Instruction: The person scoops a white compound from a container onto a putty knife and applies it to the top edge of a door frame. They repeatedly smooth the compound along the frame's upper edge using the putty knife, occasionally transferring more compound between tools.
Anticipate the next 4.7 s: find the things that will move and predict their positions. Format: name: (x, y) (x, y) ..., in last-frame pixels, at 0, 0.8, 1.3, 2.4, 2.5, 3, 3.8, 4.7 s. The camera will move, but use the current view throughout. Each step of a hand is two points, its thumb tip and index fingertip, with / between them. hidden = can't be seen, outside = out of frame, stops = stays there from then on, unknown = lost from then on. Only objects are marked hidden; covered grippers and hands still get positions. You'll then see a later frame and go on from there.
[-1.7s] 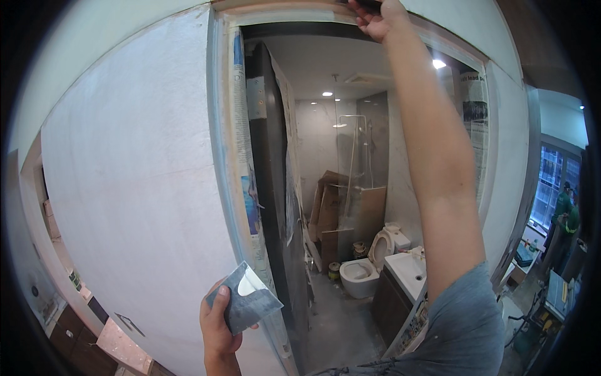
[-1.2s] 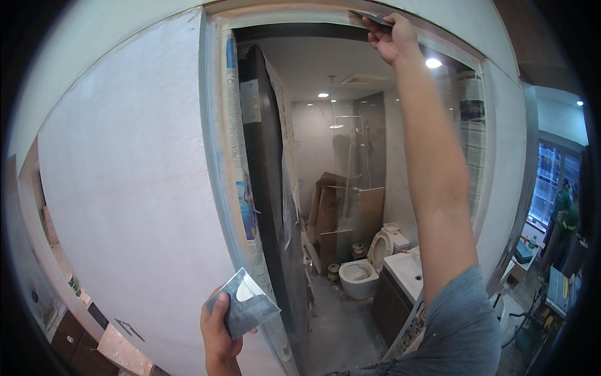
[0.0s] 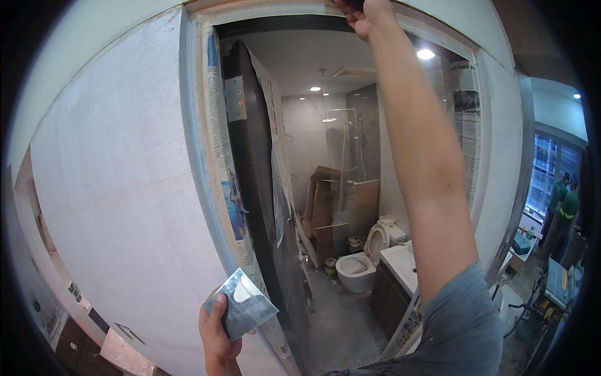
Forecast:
metal scraper blade with white putty blob: (241, 305) (242, 280) (264, 273) (238, 268) stops
plain metal scraper blade: (351, 5) (326, 124) (298, 231) (379, 18) (363, 13) (360, 7) (384, 10) (390, 10)
left hand: (218, 293)/(233, 285) (212, 272)/(232, 259) (234, 261)/(258, 250) (217, 255)/(228, 257) (216, 257)/(227, 259) unknown
right hand: outside (329, 145)/(324, 125) (319, 241)/(283, 238) (386, 22)/(381, 19) (376, 13)/(373, 12) (367, 1)/outside (393, 3)/outside (396, 4)/(390, 2)

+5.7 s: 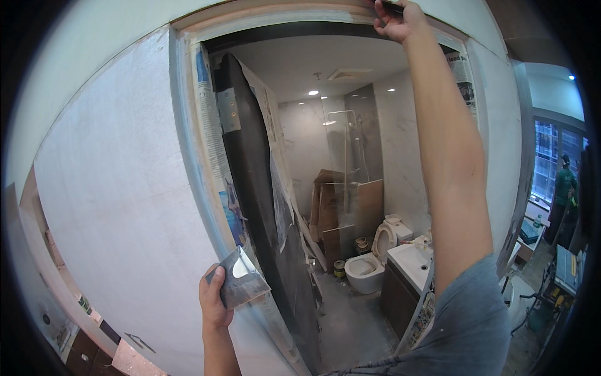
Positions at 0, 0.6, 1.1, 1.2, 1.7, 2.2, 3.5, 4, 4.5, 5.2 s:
metal scraper blade with white putty blob: (239, 279) (239, 280) (240, 279) (239, 280) (241, 279) (240, 280) (239, 281) (238, 282) (244, 277) (286, 264)
plain metal scraper blade: (389, 7) (370, 1) (371, 8) (367, 5) (381, 13) (374, 4) (381, 16) (386, 1) (382, 83) (348, 243)
left hand: (218, 267)/(230, 268) (217, 268)/(230, 268) (218, 267)/(230, 268) (217, 269)/(229, 268) (217, 268)/(230, 267) (217, 269)/(229, 268) (216, 271)/(228, 271) (215, 272)/(228, 270) (217, 268)/(231, 262) (262, 257)/(273, 251)
right hand: (391, 0)/outside outside (376, 2)/(368, 0) (374, 1)/outside (389, 9)/(387, 8) outside (389, 12)/(386, 12) outside (388, 88)/(386, 82) (350, 252)/(349, 235)

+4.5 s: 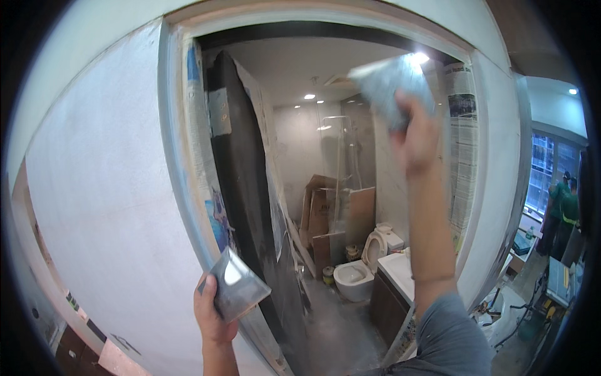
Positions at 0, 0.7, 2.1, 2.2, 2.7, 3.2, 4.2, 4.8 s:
metal scraper blade with white putty blob: (236, 286) (280, 274) (351, 307) (350, 311) (344, 347) (408, 365) (437, 373) outside
plain metal scraper blade: (394, 88) (347, 255) (369, 303) (386, 290) (394, 340) (426, 363) (457, 367) (438, 374)
left hand: (207, 275)/(223, 268) (255, 266)/(267, 259) (333, 296)/(342, 298) (335, 300)/(343, 303) (334, 342)/(339, 342) (407, 373)/(407, 369) unknown
right hand: (401, 94)/(398, 88) (349, 264)/(348, 246) (359, 307)/(357, 291) (389, 293)/(385, 290) (400, 334)/(392, 336) (419, 372)/(424, 361) (447, 375)/(450, 369) outside

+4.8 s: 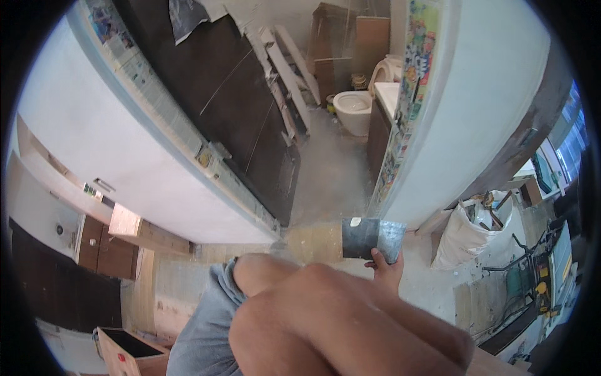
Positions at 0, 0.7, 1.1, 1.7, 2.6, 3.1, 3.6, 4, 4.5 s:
metal scraper blade with white putty blob: (361, 238) (379, 228) (370, 217) (379, 223) (362, 202) (356, 145) (252, 70) (244, 45) (207, 48)
plain metal scraper blade: (392, 241) (405, 232) (395, 220) (406, 228) (390, 197) (390, 136) (305, 61) (295, 26) outside
left hand: outside (146, 103)/(119, 102) (125, 116)/(117, 103) (131, 112)/(124, 97) (148, 121)/(142, 99) (147, 134)/(142, 117) (203, 84)/(238, 88) (208, 73)/(206, 76) (187, 58)/(195, 50)
right hand: (375, 249)/(383, 240) (392, 238)/(398, 233) (383, 227)/(389, 221) (391, 235)/(399, 228) (375, 212)/(377, 204) (372, 166)/(374, 156) (287, 80)/(302, 67) (266, 45)/(280, 37) (287, 3)/outside

